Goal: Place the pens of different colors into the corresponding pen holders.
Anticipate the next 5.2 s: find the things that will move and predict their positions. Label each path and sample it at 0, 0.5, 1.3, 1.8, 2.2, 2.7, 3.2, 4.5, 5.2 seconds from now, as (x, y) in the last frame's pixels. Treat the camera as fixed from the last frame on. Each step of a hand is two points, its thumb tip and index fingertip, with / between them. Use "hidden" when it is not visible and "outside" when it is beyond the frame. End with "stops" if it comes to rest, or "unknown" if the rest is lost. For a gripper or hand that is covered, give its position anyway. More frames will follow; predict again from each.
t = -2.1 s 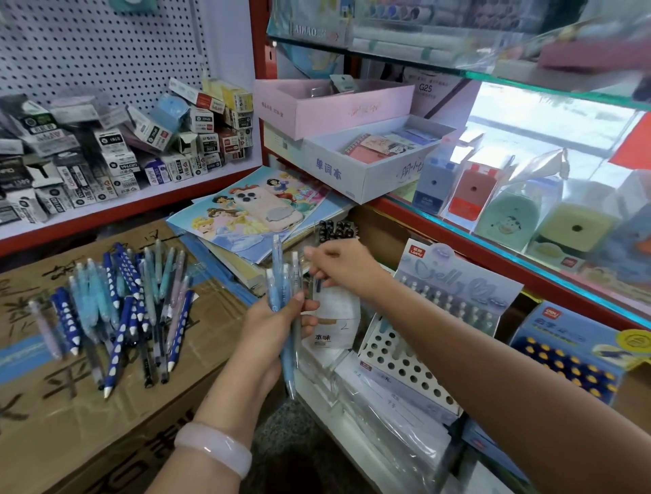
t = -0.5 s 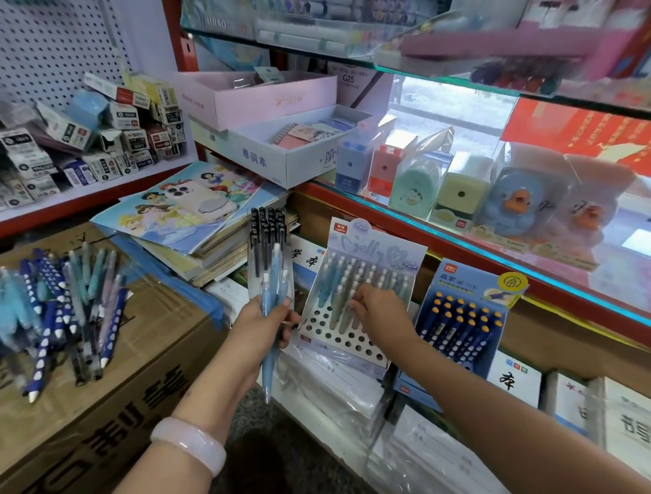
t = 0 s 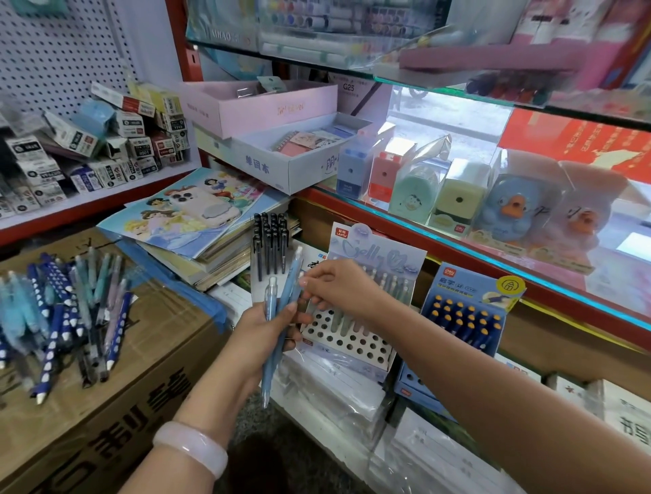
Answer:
bunch of light blue pens: (271, 331) (250, 311) (260, 299) (264, 313) (264, 329) hidden hidden hidden hidden
light blue gel pen: (290, 285) (330, 261) (335, 285) (334, 291) hidden hidden hidden hidden hidden
light blue gel pen: hidden (256, 281) (269, 270) (277, 278) (283, 286) (327, 272) (323, 292) hidden hidden
light blue gel pen: hidden hidden hidden hidden hidden (248, 336) (253, 332) (324, 288) (324, 292)
left hand: (295, 302)/(307, 303) (259, 299)/(270, 299) (268, 288)/(280, 286) (279, 296)/(289, 297) (288, 300)/(300, 302) (261, 303)/(272, 303) (270, 301)/(273, 304) (274, 298)/(265, 284) (274, 300)/(265, 286)
right hand: (298, 280)/(298, 286) (344, 228)/(347, 229) (341, 261)/(342, 261) (335, 261)/(337, 264) (291, 253)/(287, 260) (339, 244)/(336, 236) (327, 265)/(326, 261) (335, 259)/(334, 257) (331, 266)/(330, 263)

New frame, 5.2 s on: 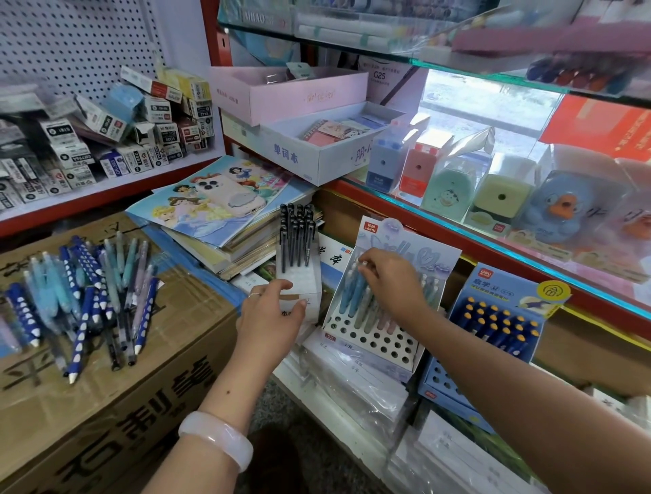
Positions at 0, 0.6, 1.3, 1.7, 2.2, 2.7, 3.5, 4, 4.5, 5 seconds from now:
bunch of assorted pastel and blue pens: hidden hidden (9, 318) (9, 318) (17, 300) outside outside (172, 266) (248, 279) (231, 286)
black gel pen: hidden hidden hidden hidden hidden outside (55, 342) (269, 232) (304, 238) (306, 237)
left hand: (302, 294)/(292, 279) (298, 295)/(290, 279) outside outside (43, 309)/(27, 314) (1, 326)/outside outside (209, 268)/(196, 273) (274, 277)/(268, 277) (250, 281)/(253, 289)
right hand: (360, 262)/(358, 259) (354, 268)/(354, 266) (119, 266)/(125, 263) (60, 293)/(59, 288) (88, 279)/(82, 276) (104, 279)/(97, 275) (30, 321)/(22, 335) (259, 244)/(258, 241) (319, 205)/(312, 215) (305, 218)/(309, 222)

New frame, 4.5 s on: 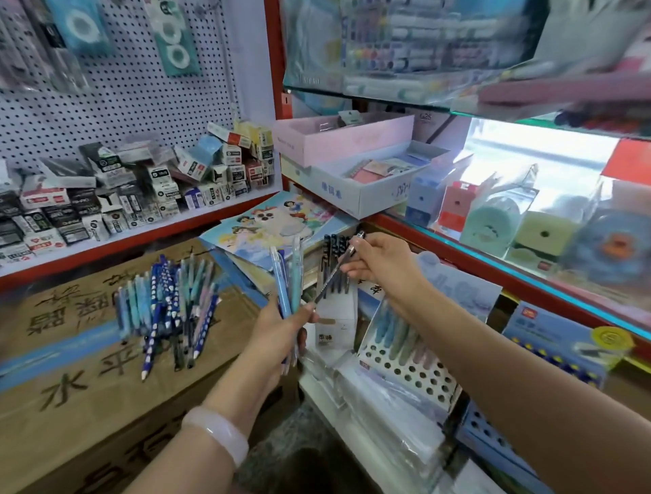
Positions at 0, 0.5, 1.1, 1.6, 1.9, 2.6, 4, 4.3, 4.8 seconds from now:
bunch of assorted pastel and blue pens: (288, 300) (274, 306) (270, 313) (281, 311) (289, 311) (344, 327) (350, 337) (329, 332) (339, 334)
pale pink gel pen: hidden hidden (279, 296) (294, 299) (304, 304) (442, 341) hidden hidden hidden
pale pink gel pen: hidden hidden hidden hidden hidden hidden (377, 336) (443, 335) (437, 354)
left hand: (311, 301)/(306, 300) (291, 303)/(293, 311) (288, 311)/(290, 311) (298, 308)/(304, 309) (308, 307)/(316, 309) (366, 335)/(368, 345) (369, 335)/(379, 333) (344, 333)/(349, 332) (356, 335)/(361, 337)
right hand: (353, 238)/(348, 246) (344, 248)/(348, 252) (335, 247)/(342, 250) (331, 250)/(337, 259) (304, 281)/(304, 291) (457, 308)/(457, 318) (384, 317)/(377, 325) (451, 297)/(451, 295) (438, 341)/(442, 334)

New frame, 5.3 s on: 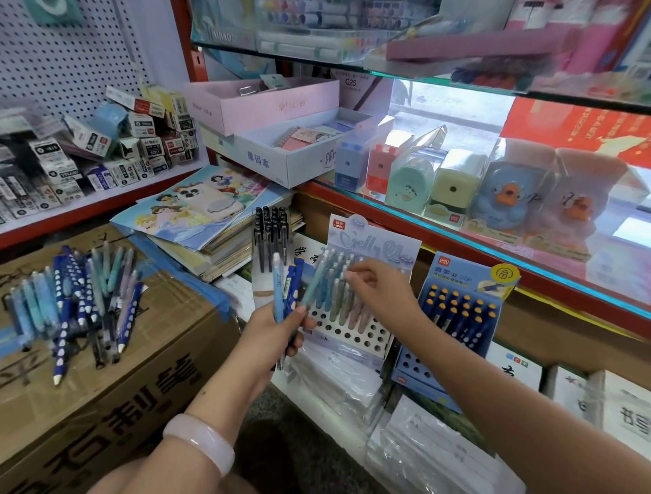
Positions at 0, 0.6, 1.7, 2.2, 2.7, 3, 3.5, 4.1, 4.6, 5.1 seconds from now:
bunch of assorted pastel and blue pens: (285, 306) (275, 306) (298, 305) (296, 304) (300, 301) (300, 301) (299, 302) (319, 314) hidden hidden
mint green gel pen: (314, 285) (401, 275) hidden hidden hidden hidden hidden hidden hidden hidden
dark blue dotted pencil: hidden hidden (317, 287) (365, 271) (459, 317) (496, 330) (479, 340) hidden hidden hidden
dark blue dotted pencil: hidden hidden hidden (302, 300) (306, 296) (306, 297) (304, 308) (329, 322) (427, 300) (426, 322)
left hand: (304, 306)/(309, 308) (289, 303)/(298, 307) (310, 307)/(321, 312) (307, 308)/(319, 309) (309, 298)/(320, 307) (309, 301)/(319, 301) (307, 305)/(315, 306) (333, 313)/(343, 320) (297, 300)/(310, 307) (299, 302)/(311, 306)
right hand: (348, 269)/(347, 266) (414, 240)/(417, 246) (332, 267)/(329, 271) (382, 249)/(380, 253) (460, 300)/(472, 303) (498, 313)/(508, 319) (483, 337)/(489, 342) (343, 288)/(338, 299) (428, 282)/(436, 292) (428, 305)/(436, 310)

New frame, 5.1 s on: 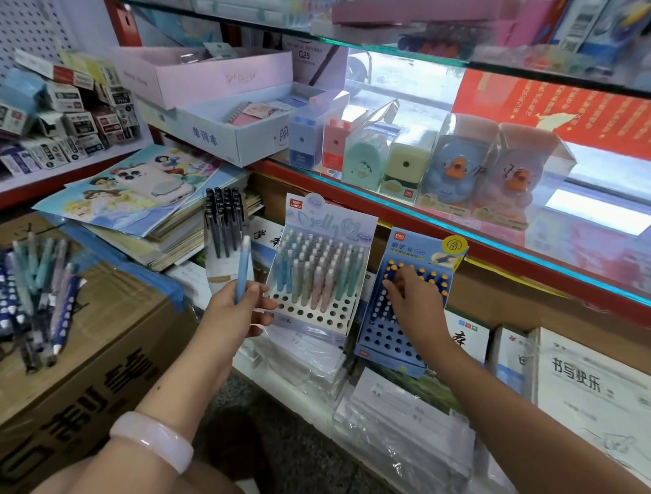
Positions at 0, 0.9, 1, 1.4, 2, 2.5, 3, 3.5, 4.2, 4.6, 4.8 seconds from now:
light blue gel pen: (242, 277) (271, 268) (267, 271) (284, 256) (279, 273) hidden hidden hidden hidden hidden hidden
left hand: (255, 284)/(268, 288) (264, 287)/(283, 297) (263, 287)/(281, 297) (234, 307)/(222, 283) (219, 314)/(206, 284) (186, 302)/(179, 275) outside outside outside outside outside
right hand: (386, 279)/(393, 283) (288, 250)/(281, 256) (274, 244)/(266, 253) (293, 221)/(291, 224) (273, 252)/(278, 249) (247, 233)/(252, 224) (42, 266)/(45, 253) (9, 262)/(8, 256) (40, 262)/(30, 258) (9, 264)/outside outside

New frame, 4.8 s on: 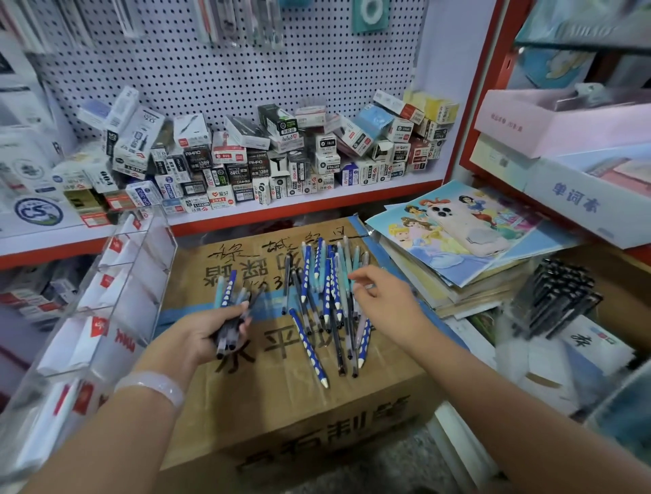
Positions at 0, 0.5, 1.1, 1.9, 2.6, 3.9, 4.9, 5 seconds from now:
bunch of teal and black pens: (230, 321) (231, 350) (284, 401) (488, 347) (506, 361) (502, 368) (528, 387) (538, 392)
dark blue dotted pencil: (228, 292) (239, 298) (245, 295) stops
black gel pen: hidden (258, 325) (344, 341) outside (574, 315) (622, 301) hidden hidden
left hand: (249, 308)/(246, 313) (253, 328)/(257, 332) (327, 374)/(333, 370) (499, 318)/(511, 334) (516, 338)/(516, 334) (510, 352)/(518, 355) (540, 365)/(543, 360) (553, 372)/(555, 365)
right hand: (357, 280)/(346, 269) (355, 294)/(341, 280) (378, 312)/(366, 318) outside (572, 305)/(588, 326) outside (566, 303)/(556, 322) (544, 311)/(536, 324)

